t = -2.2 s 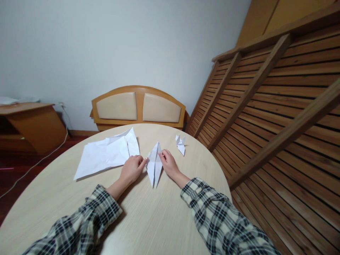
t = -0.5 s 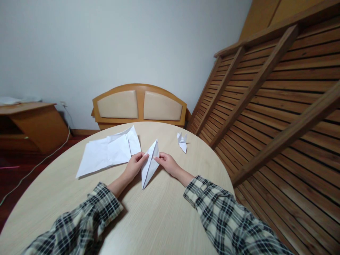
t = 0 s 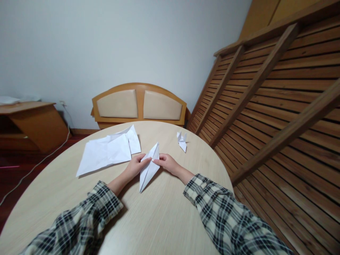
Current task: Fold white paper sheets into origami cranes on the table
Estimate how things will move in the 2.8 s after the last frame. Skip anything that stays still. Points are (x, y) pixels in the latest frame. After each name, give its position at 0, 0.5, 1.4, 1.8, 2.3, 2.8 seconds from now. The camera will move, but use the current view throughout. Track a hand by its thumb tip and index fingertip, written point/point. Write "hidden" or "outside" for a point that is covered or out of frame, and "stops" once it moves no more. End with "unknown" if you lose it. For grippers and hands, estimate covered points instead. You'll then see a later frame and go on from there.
partly folded white origami paper: (150, 166) (152, 171) (153, 174) (153, 172) (155, 167) (156, 159)
left hand: (152, 158)/(151, 162) (155, 164)/(155, 166) (154, 171)/(155, 168) (154, 162)/(153, 170) (154, 163)/(152, 164) (148, 157)/(149, 154)
right hand: (152, 161)/(150, 161) (153, 158)/(154, 160) (156, 154)/(157, 157) (161, 150)/(162, 154) (166, 148)/(166, 151) (168, 147)/(169, 148)

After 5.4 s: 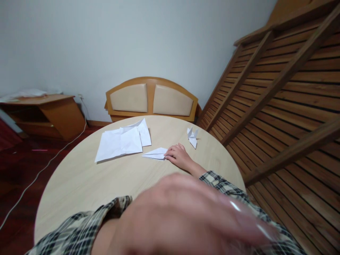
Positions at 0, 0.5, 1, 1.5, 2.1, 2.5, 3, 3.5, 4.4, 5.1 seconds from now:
partly folded white origami paper: (159, 154) (164, 155) (163, 155) (163, 155) (162, 155) (163, 155) (163, 155) (164, 155) (165, 155) (166, 158)
right hand: (166, 158)/(165, 157) (167, 155)/(167, 156) (168, 155)/(167, 156) (168, 155)/(169, 156) (167, 156)/(168, 155) (170, 156)/(167, 155) (172, 156)/(167, 153) (171, 157)/(164, 154) (173, 156)/(167, 158) (175, 157)/(167, 161)

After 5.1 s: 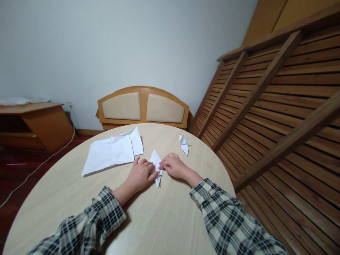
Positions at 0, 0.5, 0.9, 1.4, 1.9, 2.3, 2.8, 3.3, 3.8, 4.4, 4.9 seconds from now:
left hand: (159, 172)/(156, 170) (156, 175)/(159, 167) (150, 173)/(156, 168) (148, 168)/(153, 167) (154, 173)/(152, 169) (154, 171)/(154, 167) (153, 169)/(152, 169) (149, 168)/(153, 167) (147, 168)/(151, 166) (146, 168)/(154, 166) (145, 169)/(155, 168)
right hand: (166, 166)/(159, 170) (166, 166)/(160, 168) (166, 168)/(159, 168) (161, 173)/(159, 170) (160, 171)/(160, 170) (160, 171)/(159, 170) (159, 170)/(160, 170) (161, 168)/(161, 168) stops

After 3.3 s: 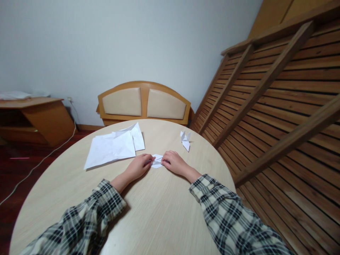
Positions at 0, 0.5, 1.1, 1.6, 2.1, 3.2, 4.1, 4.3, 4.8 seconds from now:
left hand: (151, 163)/(154, 162) (149, 163)/(153, 161) (147, 163)/(156, 161) (146, 164)/(156, 163) (146, 164)/(156, 164) (151, 165)/(158, 164) (153, 166)/(158, 163) (157, 167)/(157, 164) (159, 168)/(156, 164)

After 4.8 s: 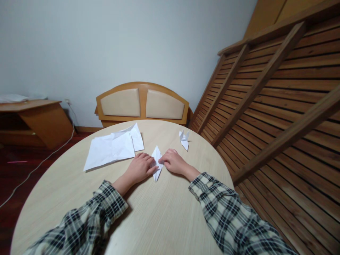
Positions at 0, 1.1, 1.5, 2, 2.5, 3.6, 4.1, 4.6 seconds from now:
left hand: (159, 168)/(155, 164) (153, 166)/(154, 165) (149, 165)/(154, 163) (149, 165)/(155, 164) (155, 168)/(156, 164) (156, 167)/(156, 165) (155, 166)/(155, 165) (152, 165)/(154, 163)
right hand: (164, 162)/(159, 164) (164, 162)/(160, 162) (161, 165)/(160, 163) (160, 167)/(158, 164) (158, 168)/(159, 163) (160, 164)/(160, 164) (159, 169)/(158, 163) (158, 166)/(158, 162)

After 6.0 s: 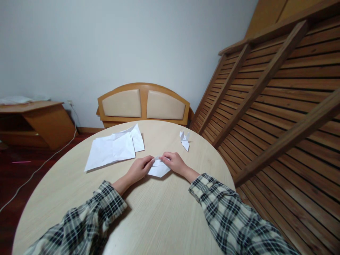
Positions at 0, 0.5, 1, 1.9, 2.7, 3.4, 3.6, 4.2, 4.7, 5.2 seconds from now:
left hand: (154, 161)/(154, 165) (151, 162)/(151, 164) (153, 161)/(148, 165) (146, 159)/(141, 161) (157, 172)/(157, 170) (155, 168)/(153, 169) (154, 167)/(153, 168) (151, 166)/(153, 166) (151, 167)/(158, 168) (150, 166)/(157, 168)
right hand: (160, 158)/(163, 164) (157, 167)/(160, 164) (158, 161)/(161, 163) (167, 156)/(170, 159) (167, 156)/(170, 158) (160, 170)/(163, 167) (160, 167)/(163, 167) (163, 165)/(163, 165) (164, 165)/(161, 164) (161, 166)/(162, 164)

